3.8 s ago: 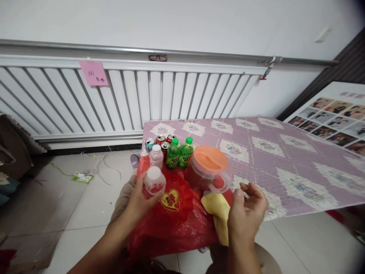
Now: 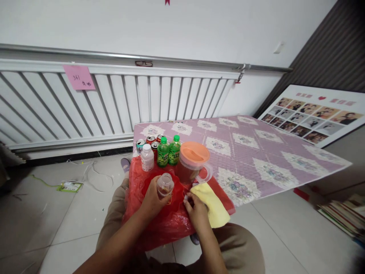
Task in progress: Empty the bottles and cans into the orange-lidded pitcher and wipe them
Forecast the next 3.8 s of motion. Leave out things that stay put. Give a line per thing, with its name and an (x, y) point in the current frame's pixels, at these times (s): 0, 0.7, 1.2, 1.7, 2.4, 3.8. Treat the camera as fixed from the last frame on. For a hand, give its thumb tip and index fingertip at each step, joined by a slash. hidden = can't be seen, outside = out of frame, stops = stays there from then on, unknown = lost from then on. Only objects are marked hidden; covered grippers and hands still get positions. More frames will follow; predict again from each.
small clear plastic bottle: (164, 186) (164, 179) (163, 181) (161, 182) (163, 180) (166, 181)
left hand: (169, 194)/(161, 176) (167, 187)/(161, 168) (161, 182)/(155, 169) (147, 157)/(149, 175) (164, 184)/(154, 163) (168, 189)/(162, 172)
right hand: (186, 199)/(185, 194) (187, 204)/(185, 196) (188, 193)/(188, 202) unknown

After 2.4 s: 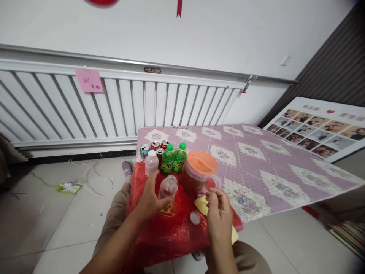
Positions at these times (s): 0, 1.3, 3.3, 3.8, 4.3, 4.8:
orange-lidded pitcher: (198, 172) (202, 169) (204, 186) (202, 186) stops
left hand: (169, 196)/(159, 171) (171, 200)/(166, 180) (173, 197)/(168, 177) stops
right hand: (212, 191)/(209, 189) (221, 168)/(222, 181) (222, 175)/(233, 187) (218, 175)/(225, 184) stops

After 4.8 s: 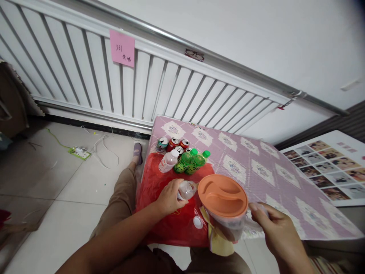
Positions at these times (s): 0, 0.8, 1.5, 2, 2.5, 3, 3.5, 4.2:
right hand: (245, 206)/(249, 213) (249, 206)/(255, 217) (247, 206)/(255, 217) (247, 206)/(256, 218) (247, 205)/(256, 218) (250, 205)/(259, 218) (250, 204)/(263, 221) (250, 204)/(263, 221)

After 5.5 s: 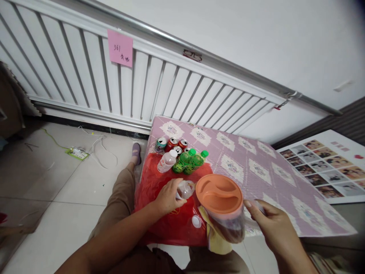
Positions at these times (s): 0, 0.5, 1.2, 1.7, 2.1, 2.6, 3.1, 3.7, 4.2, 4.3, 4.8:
right hand: (241, 201)/(250, 214) (241, 201)/(246, 212) (241, 200)/(245, 211) (242, 201)/(246, 213) (240, 200)/(246, 213) (241, 201)/(244, 210) (244, 202)/(251, 215) (246, 201)/(251, 213) (246, 201)/(257, 217) stops

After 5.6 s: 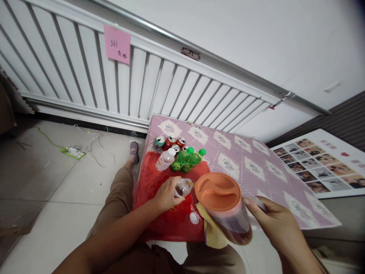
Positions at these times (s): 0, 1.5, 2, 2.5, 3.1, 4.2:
orange-lidded pitcher: (222, 207) (223, 207) (223, 207) (223, 207) (223, 208) (225, 192)
right hand: (242, 199)/(251, 212) (243, 199)/(253, 213) (242, 199)/(251, 211) (242, 198)/(252, 212) (240, 197)/(251, 213) (252, 196)/(250, 209)

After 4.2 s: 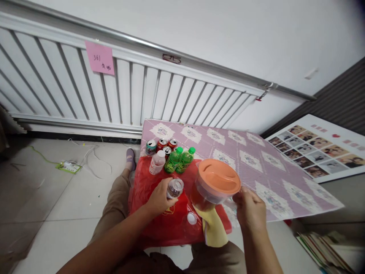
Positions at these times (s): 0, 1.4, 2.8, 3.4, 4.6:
white bottle cap: (192, 218) (192, 218) (189, 221) (192, 197) (178, 182)
orange-lidded pitcher: (214, 186) (203, 176) stops
right hand: (240, 186)/(240, 200) (211, 217)/(209, 214) (191, 224)/(188, 212) (188, 198)/(191, 190) (181, 186)/(174, 185)

